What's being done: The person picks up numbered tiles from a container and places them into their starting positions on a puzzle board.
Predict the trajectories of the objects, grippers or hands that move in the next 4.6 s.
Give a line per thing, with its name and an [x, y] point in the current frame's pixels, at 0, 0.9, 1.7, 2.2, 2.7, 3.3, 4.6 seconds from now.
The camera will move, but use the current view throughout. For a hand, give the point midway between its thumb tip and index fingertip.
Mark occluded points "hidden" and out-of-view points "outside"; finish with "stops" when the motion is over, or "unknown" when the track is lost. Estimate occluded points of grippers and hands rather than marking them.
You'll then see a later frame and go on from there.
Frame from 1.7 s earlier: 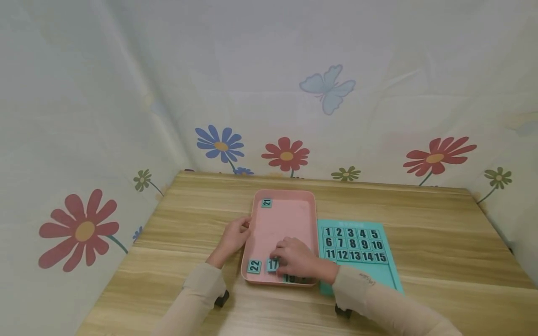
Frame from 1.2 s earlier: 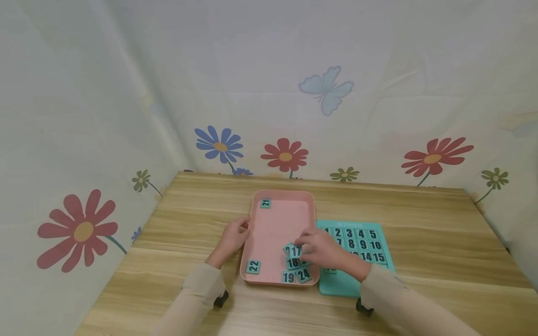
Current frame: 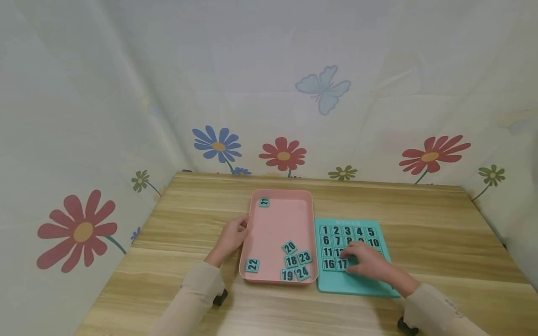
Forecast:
teal number tile 18: [291, 261] [291, 261] [292, 262] [290, 259] [288, 256] [286, 253] [350, 256]
right hand: [336, 262] [325, 249] [284, 259] [282, 258] [280, 254] [278, 252] [342, 254]

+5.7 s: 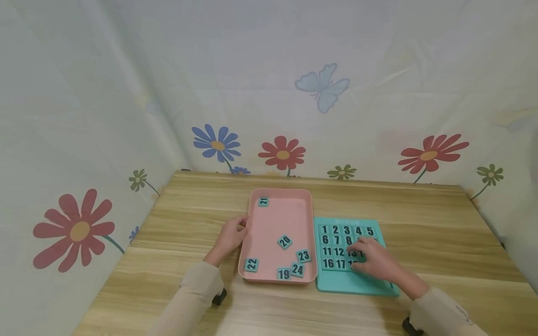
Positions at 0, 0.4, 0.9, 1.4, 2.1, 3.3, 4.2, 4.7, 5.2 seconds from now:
teal number tile 19: [284, 273] [284, 273] [284, 273] [283, 274] [282, 271] [343, 246] [367, 264] stops
right hand: [341, 256] [320, 242] [288, 255] [279, 270] [276, 269] [336, 245] [359, 263] [358, 263] [334, 244]

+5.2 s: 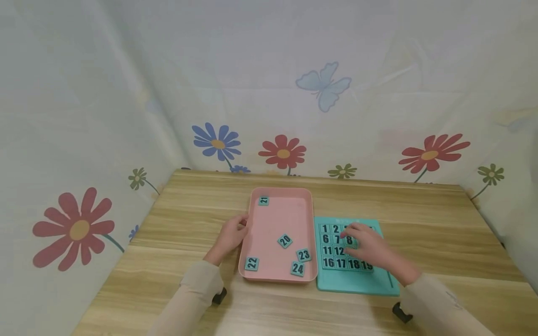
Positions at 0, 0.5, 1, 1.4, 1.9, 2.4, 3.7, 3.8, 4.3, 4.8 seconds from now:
teal number tile 20: [285, 241] [285, 241] [285, 241] [285, 243] [286, 245] [303, 238] [376, 255] [379, 258] [380, 265] [380, 266]
right hand: [334, 243] [299, 236] [281, 237] [278, 240] [279, 242] [297, 237] [368, 254] [369, 256] [371, 263] [369, 261]

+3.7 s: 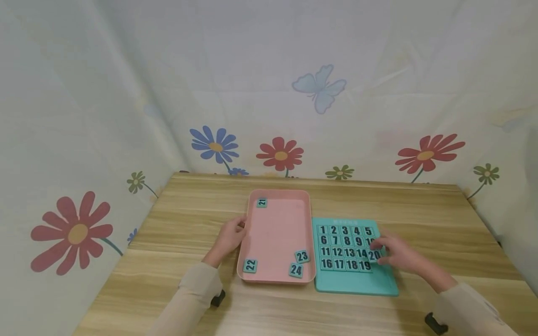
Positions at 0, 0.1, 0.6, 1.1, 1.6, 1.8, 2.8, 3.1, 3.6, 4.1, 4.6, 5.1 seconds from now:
teal number tile 20: [374, 255] [376, 258] [378, 265] stops
teal number tile 21: [261, 203] [261, 203] [261, 203] [261, 203] [261, 203] [261, 203] [261, 203] [261, 203] [262, 209] [267, 222] [267, 222] [269, 230]
right hand: [365, 254] [367, 257] [369, 264] [367, 261] [338, 231] [320, 220] [258, 201] [254, 206] [256, 213] [261, 224] [262, 221] [264, 228]

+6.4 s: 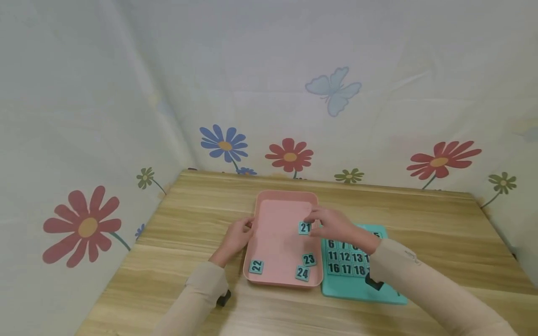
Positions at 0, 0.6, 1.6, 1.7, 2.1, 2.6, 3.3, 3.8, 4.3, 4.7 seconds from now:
teal number tile 21: [305, 228] [341, 252] [336, 282] stops
right hand: [299, 227] [334, 250] [329, 278] [329, 278] [329, 277] [321, 261] [281, 253] [255, 264] stops

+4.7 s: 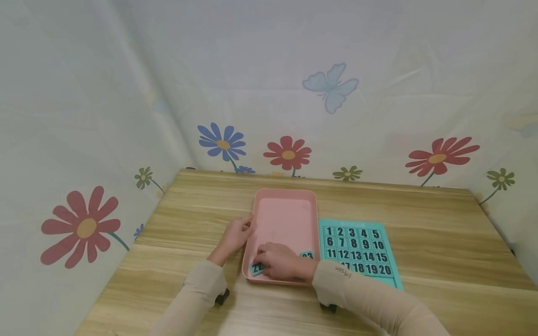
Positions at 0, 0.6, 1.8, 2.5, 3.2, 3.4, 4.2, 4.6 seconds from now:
teal number tile 22: [258, 268] [274, 257] [346, 273] [347, 279] stops
right hand: [254, 265] [269, 255] [338, 270] [340, 278] [326, 264] [316, 254] [300, 256] [300, 255]

